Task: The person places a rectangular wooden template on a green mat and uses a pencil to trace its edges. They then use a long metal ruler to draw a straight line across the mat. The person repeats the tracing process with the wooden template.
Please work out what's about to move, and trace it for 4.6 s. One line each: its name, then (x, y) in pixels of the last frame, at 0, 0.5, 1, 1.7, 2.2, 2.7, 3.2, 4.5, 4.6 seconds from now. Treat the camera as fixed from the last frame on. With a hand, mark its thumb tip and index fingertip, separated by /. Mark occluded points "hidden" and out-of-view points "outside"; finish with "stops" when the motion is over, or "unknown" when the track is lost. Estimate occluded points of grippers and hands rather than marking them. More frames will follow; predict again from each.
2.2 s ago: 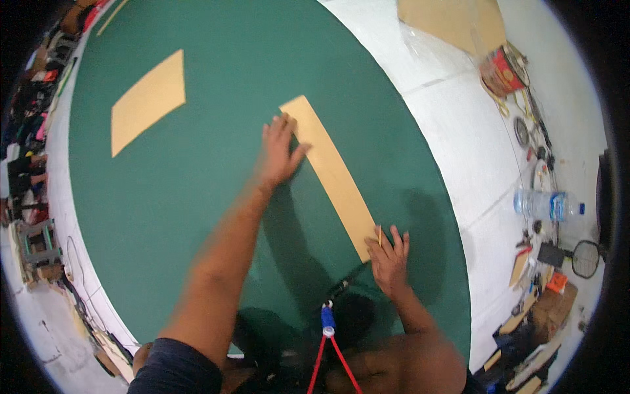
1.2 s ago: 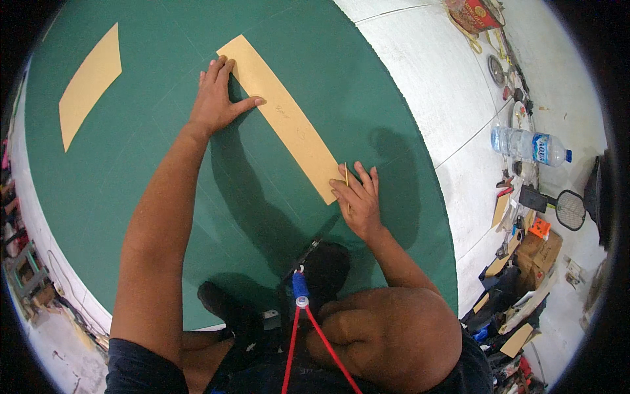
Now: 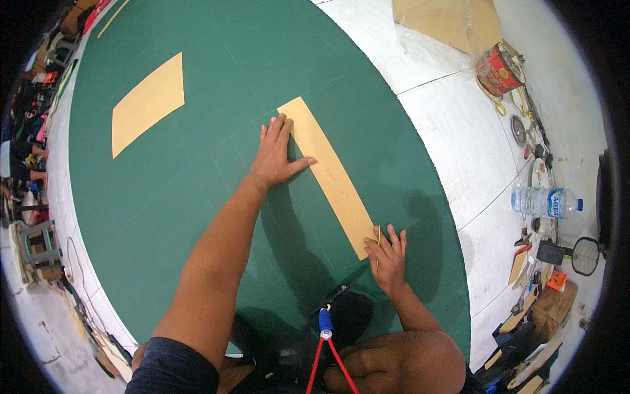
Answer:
long tan rectangular template: (332, 175) (334, 176) (333, 176) (333, 176) (333, 176) (333, 176) (333, 176) (339, 137) (333, 128)
thin yellow pencil: (379, 237) (379, 244) (404, 182) (315, 94) (327, 131) (347, 171) (364, 211) (413, 241) (408, 239)
left hand: (312, 163)/(287, 118) (331, 176)/(311, 137) (332, 189)/(311, 128) (333, 193)/(312, 132) (332, 191)/(312, 132) (330, 191)/(307, 130) (327, 189)/(306, 127) (317, 164)/(282, 146) (321, 165)/(286, 153)
right hand: (369, 251)/(367, 240) (370, 251)/(368, 239) (395, 181)/(393, 169) (309, 94)/(308, 91) (326, 133)/(322, 126) (341, 167)/(338, 161) (365, 213)/(360, 202) (407, 240)/(404, 233) (401, 241)/(400, 232)

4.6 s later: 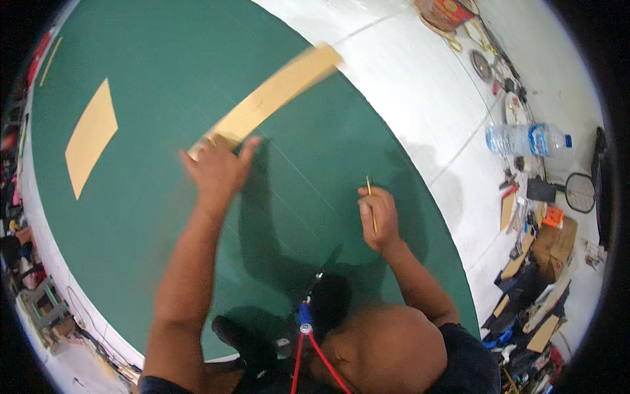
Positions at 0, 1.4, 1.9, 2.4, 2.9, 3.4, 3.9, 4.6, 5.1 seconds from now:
long tan rectangular template: (261, 102) (293, 130) (292, 131) (300, 135) (295, 136) stops
thin yellow pencil: (371, 203) (356, 193) (354, 193) (373, 193) (369, 197) (368, 188) (372, 188) (371, 187) (367, 194)
left hand: (258, 145)/(222, 142) (257, 111)/(237, 90) (256, 110)/(236, 89) (256, 112)/(233, 86) (257, 116)/(230, 86) (260, 119)/(233, 88) (266, 120)/(239, 90) (266, 120)/(238, 90) (270, 125)/(253, 92)
right hand: (364, 206)/(361, 197) (351, 208)/(345, 200) (352, 209)/(345, 199) (356, 201)/(360, 186) (353, 204)/(356, 189) (353, 203)/(357, 189) (357, 203)/(360, 192) (356, 203)/(360, 190) (352, 202)/(355, 189)

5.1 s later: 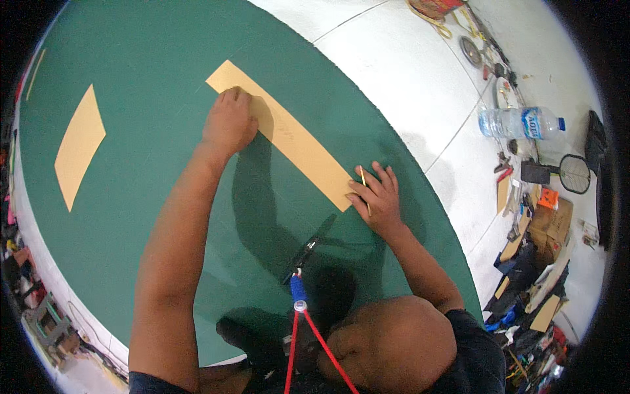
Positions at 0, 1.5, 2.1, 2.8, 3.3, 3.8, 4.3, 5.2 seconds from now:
long tan rectangular template: (286, 133) (289, 133) (289, 133) (289, 133) (289, 133) (289, 133) (289, 133) (269, 83)
thin yellow pencil: (365, 189) (243, 56) (293, 95) (356, 154) (352, 163) (366, 195) (372, 197) (371, 183)
left hand: (263, 124)/(244, 91) (293, 144)/(253, 91) (292, 142)/(250, 91) (282, 138)/(252, 90) (323, 171)/(288, 123) unknown
right hand: (351, 198)/(353, 184) (240, 58)/(239, 57) (295, 111)/(285, 104) (350, 159)/(346, 153) (346, 165)/(345, 158) (361, 194)/(359, 185) (368, 202)/(368, 193) (369, 199)/(363, 187)

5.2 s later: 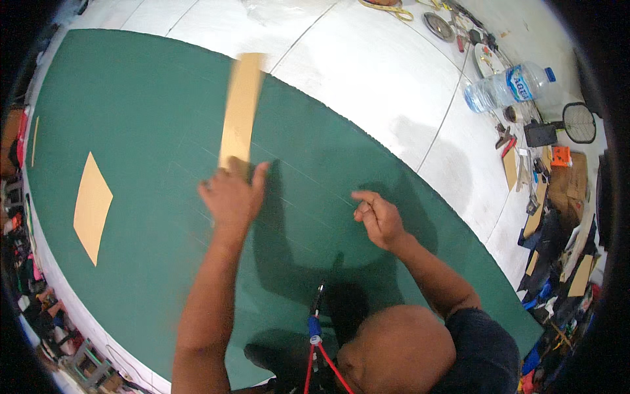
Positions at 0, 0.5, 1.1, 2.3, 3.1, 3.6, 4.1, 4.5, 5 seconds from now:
long tan rectangular template: (239, 123) (263, 148) (293, 140) (290, 138) (288, 139) stops
thin yellow pencil: (360, 195) (358, 187) (372, 209) hidden hidden (374, 213) (373, 215) hidden hidden
left hand: (263, 170)/(234, 159) (263, 158)/(236, 145) (260, 136)/(236, 114) (258, 135)/(229, 115) (256, 135)/(227, 116) (251, 136)/(222, 115) (250, 137)/(221, 115) (249, 138)/(220, 117) (256, 139)/(225, 117)
right hand: (361, 212)/(353, 201) (352, 193)/(355, 171) (368, 211)/(367, 197) (372, 209)/(371, 194) (371, 209)/(370, 194) (370, 204)/(365, 191) (368, 206)/(363, 193) (367, 206)/(363, 193) (372, 204)/(367, 194)

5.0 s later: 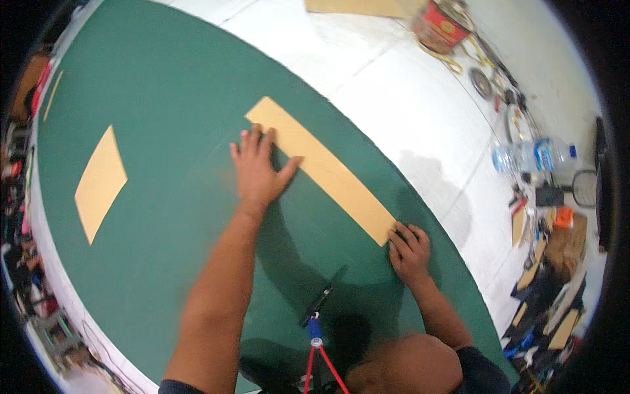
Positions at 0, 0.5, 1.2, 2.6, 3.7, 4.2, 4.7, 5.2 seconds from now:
thin yellow pencil: hidden hidden (396, 256) (281, 87) hidden (378, 220) (375, 219) (401, 202)
left hand: (298, 160)/(270, 130) (302, 160)/(274, 130) (311, 164)/(271, 128) (319, 181)/(277, 123) (314, 178)/(273, 121) (312, 174)/(273, 119) (361, 213)/(350, 177) (368, 227)/(351, 186)
right hand: (393, 243)/(391, 234) (397, 243)/(396, 233) (393, 243)/(393, 233) (275, 93)/(273, 91) (355, 184)/(349, 175) (376, 227)/(372, 214) (374, 227)/(370, 214) (396, 203)/(393, 193)

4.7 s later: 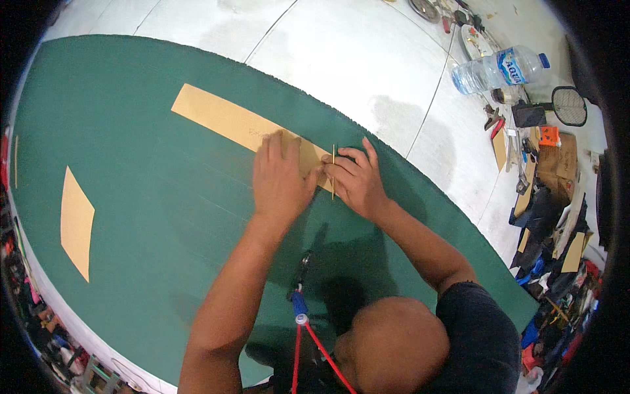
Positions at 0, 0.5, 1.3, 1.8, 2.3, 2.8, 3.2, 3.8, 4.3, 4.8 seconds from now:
long tan rectangular template: (262, 136) (262, 136) (262, 136) (262, 136) (262, 136) (260, 136) (270, 124) (284, 114) (282, 112) (279, 108)
thin yellow pencil: (333, 171) (353, 147) (363, 164) (368, 173) (384, 171) (350, 192) (377, 182) (379, 161) stops
left hand: (314, 169)/(290, 136) (327, 182)/(295, 144) (327, 186)/(296, 139) (325, 183)/(296, 136) (300, 168)/(275, 129) (271, 146)/(251, 138) (283, 147)/(258, 116) (307, 134)/(271, 109) (303, 131)/(268, 106) (245, 104)/(217, 88)
right hand: (334, 180)/(326, 168) (347, 149)/(342, 140) (352, 174)/(350, 168) (363, 177)/(360, 170) (375, 173)/(371, 167) (342, 202)/(340, 192) (362, 189)/(366, 179) (360, 165)/(370, 156) stops

